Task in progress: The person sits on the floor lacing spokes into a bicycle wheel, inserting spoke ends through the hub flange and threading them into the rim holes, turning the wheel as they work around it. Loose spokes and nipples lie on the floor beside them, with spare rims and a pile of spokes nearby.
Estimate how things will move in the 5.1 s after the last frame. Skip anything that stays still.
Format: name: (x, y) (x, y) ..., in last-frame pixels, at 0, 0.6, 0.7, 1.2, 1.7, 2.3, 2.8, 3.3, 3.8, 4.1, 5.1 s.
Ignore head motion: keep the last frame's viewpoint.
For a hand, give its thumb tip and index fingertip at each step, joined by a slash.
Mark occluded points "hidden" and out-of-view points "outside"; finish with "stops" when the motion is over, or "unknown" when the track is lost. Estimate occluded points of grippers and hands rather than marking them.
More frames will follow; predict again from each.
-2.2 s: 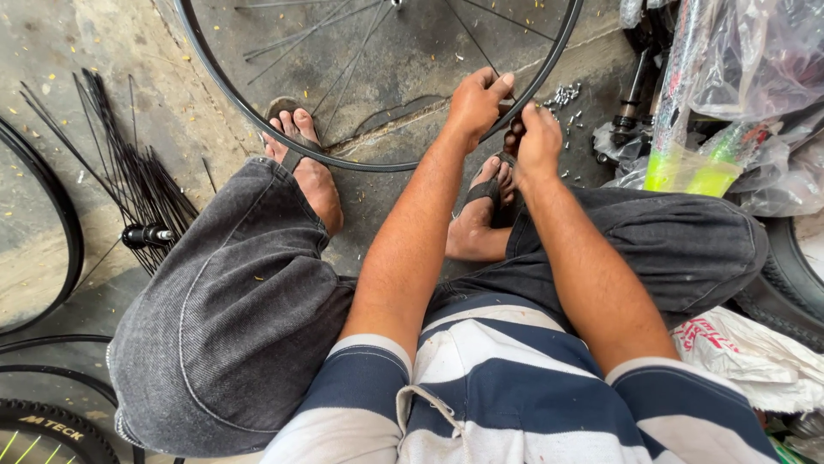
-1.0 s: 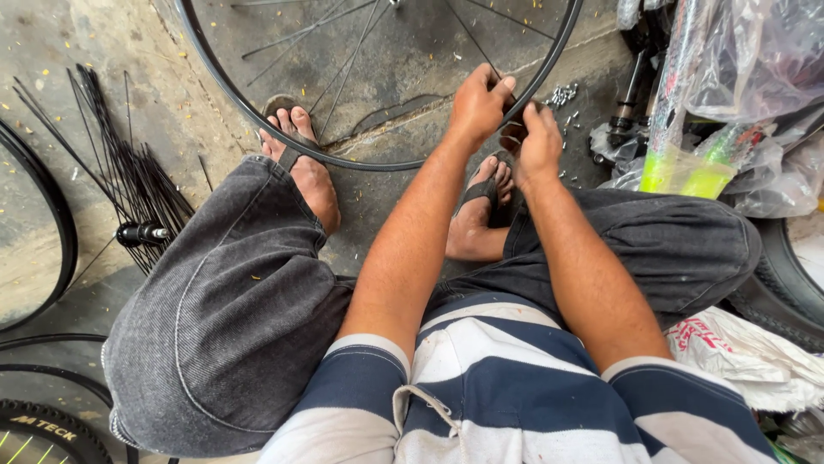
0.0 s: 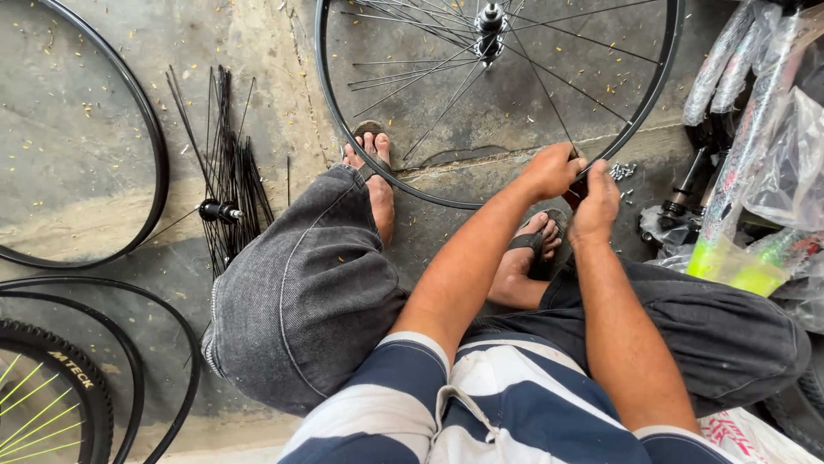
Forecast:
partly laced black bicycle wheel: (489, 36) (490, 32) (491, 35) (487, 31) (484, 34) (464, 48) (460, 43) (464, 46) (463, 48) (460, 40) (466, 32)
left hand: (590, 159)/(575, 161) (491, 97)/(477, 56) (469, 81)/(460, 46) (444, 91)/(445, 85) (551, 109)/(522, 94) (478, 99)/(483, 59) (449, 100)/(444, 88) (445, 51)/(457, 70) (414, 45)/(418, 28) (401, 97)/(373, 92) (557, 168)/(562, 154)
right hand: (605, 165)/(587, 163) (601, 161)/(587, 165) (599, 160)/(591, 163) (586, 158)/(596, 154) (579, 158)/(590, 154) (573, 161)/(580, 154) (571, 144)/(577, 138) (565, 146)/(575, 145) (563, 147)/(577, 144) (563, 130)/(584, 124) (622, 100)/(617, 101)

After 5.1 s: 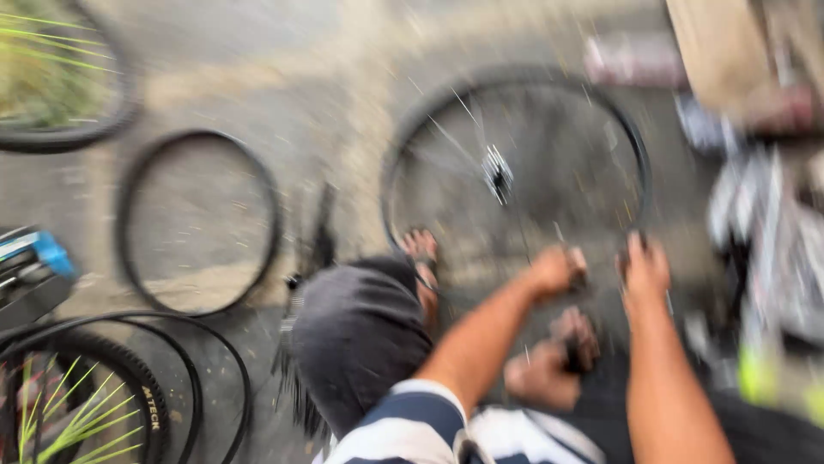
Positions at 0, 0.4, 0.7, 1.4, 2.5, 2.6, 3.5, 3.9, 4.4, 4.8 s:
partly laced black bicycle wheel: (500, 175) (495, 184) (495, 209) (494, 223) (495, 214) (492, 216) (493, 214) (495, 205) stops
handful of silver spoke nipples: hidden hidden hidden (634, 310) (673, 288) (680, 285) (640, 313) (623, 308) (617, 314) hidden
left hand: (586, 285)/(591, 273) (584, 275)/(586, 284) (582, 279)/(582, 283) (591, 277)/(592, 282) (596, 272)/(598, 278) (600, 270)/(601, 277) stops
right hand: (635, 227)/(633, 229) (636, 295)/(687, 300) (614, 291)/(661, 276) (625, 301)/(631, 295) (689, 263)/(689, 271) (699, 262)/(697, 267) (638, 296)/(641, 290) (624, 293)/(624, 287) (619, 285)/(614, 290) (627, 281)/(612, 296)

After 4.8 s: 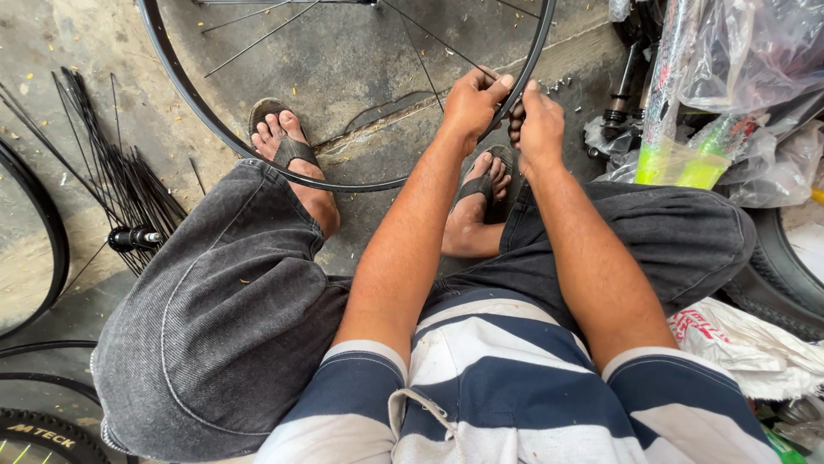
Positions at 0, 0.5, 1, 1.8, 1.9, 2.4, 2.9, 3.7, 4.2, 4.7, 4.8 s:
partly laced black bicycle wheel: (360, 8) (362, 8) (362, 9) outside outside outside (379, 10) (394, 34) (391, 40) stops
handful of silver spoke nipples: hidden hidden hidden hidden hidden hidden (585, 84) (550, 130) (543, 131) (546, 110) (545, 109)
left hand: (510, 77)/(502, 89) (509, 76)/(502, 89) (509, 78)/(511, 80) (514, 78)/(502, 88) (515, 75)/(505, 78) (460, 54)/(416, 43) (512, 72)/(510, 77) (518, 74)/(508, 83) stops
right hand: (534, 85)/(520, 107) (530, 87)/(521, 107) (519, 92)/(516, 90) (529, 95)/(516, 87) (532, 90)/(519, 88) (561, 40)/(538, 56) (588, 62)/(584, 47) (548, 104)/(556, 107) (541, 103)/(537, 101) (533, 107)/(540, 96) (530, 106)/(535, 93)

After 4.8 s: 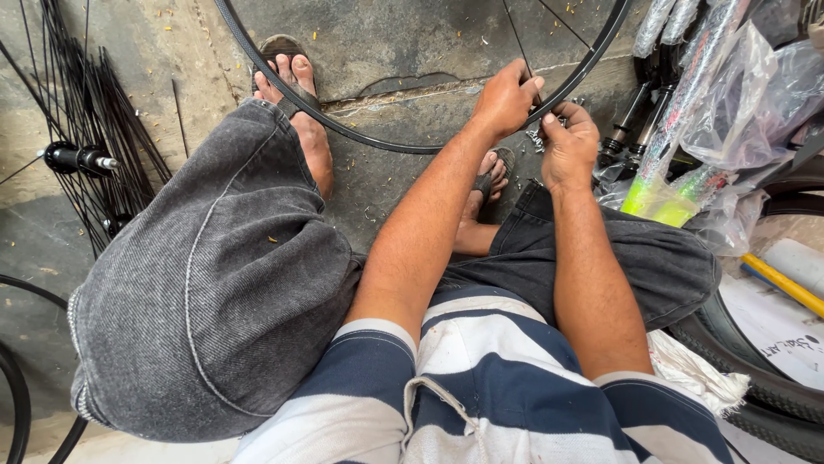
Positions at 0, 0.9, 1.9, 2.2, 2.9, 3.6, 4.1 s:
partly laced black bicycle wheel: (422, 10) outside outside outside outside outside outside
left hand: (540, 80)/(528, 88) (539, 87)/(525, 66) (549, 71)/(536, 48) (550, 68)/(538, 49) (533, 77)/(516, 67) (545, 75)/(530, 62) outside
right hand: (547, 115)/(554, 104) (537, 105)/(539, 95) (534, 94)/(540, 80) (535, 95)/(541, 80) (530, 107)/(534, 93) (566, 88)/(553, 92) (531, 73)/(519, 91)

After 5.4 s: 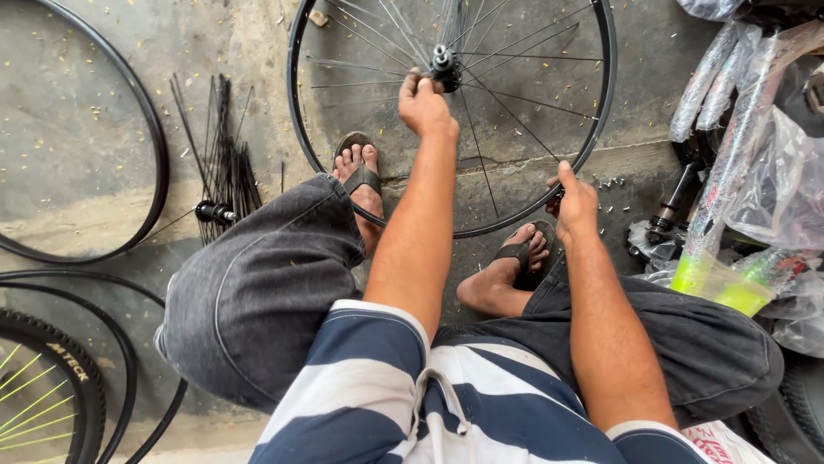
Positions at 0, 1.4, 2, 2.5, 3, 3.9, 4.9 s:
partly laced black bicycle wheel: (445, 68) (459, 74) (464, 93) (463, 95) (461, 93) (460, 51) (452, 51)
left hand: (421, 68)/(412, 58) (565, 159)/(562, 167) (585, 154)/(582, 168) (584, 155)/(580, 170) (581, 157)/(577, 172) (585, 160)/(580, 142) (562, 165)/(547, 154)
right hand: (564, 161)/(550, 181) (620, 175)/(623, 164) (617, 188)/(617, 184) (597, 183)/(597, 172) (589, 181)/(591, 173) (580, 175)/(578, 166) (565, 173)/(566, 168)

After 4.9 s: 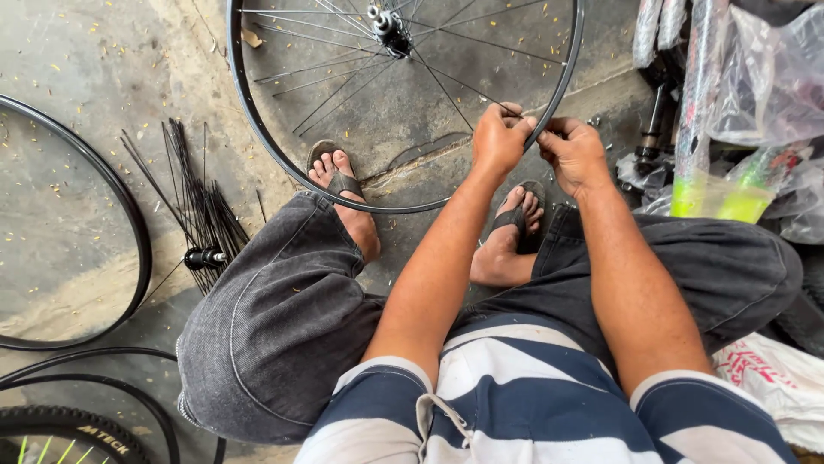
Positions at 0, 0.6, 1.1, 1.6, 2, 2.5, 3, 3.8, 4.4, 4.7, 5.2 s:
partly laced black bicycle wheel: (393, 34) (390, 37) (399, 60) (396, 59) (402, 48) (403, 50) (401, 47) (399, 46) (398, 46) (397, 47) (391, 46)
left hand: (533, 120)/(516, 113) (521, 89)/(497, 89) (534, 127)/(518, 128) (554, 125)/(551, 109) (564, 106)/(562, 96) (566, 103)/(564, 106) (565, 110)/(556, 110) (564, 107)/(554, 111) (558, 108)/(554, 105) (544, 111)/(538, 109) unknown
right hand: (538, 128)/(538, 122) (532, 132)/(534, 127) (559, 133)/(568, 128) (569, 128)/(567, 116) (571, 111)/(576, 98) (570, 113)/(577, 103) (576, 116)/(580, 100) (576, 101)/(575, 88) (577, 101)/(580, 90) (561, 108)/(561, 104) (558, 105)/(555, 108)

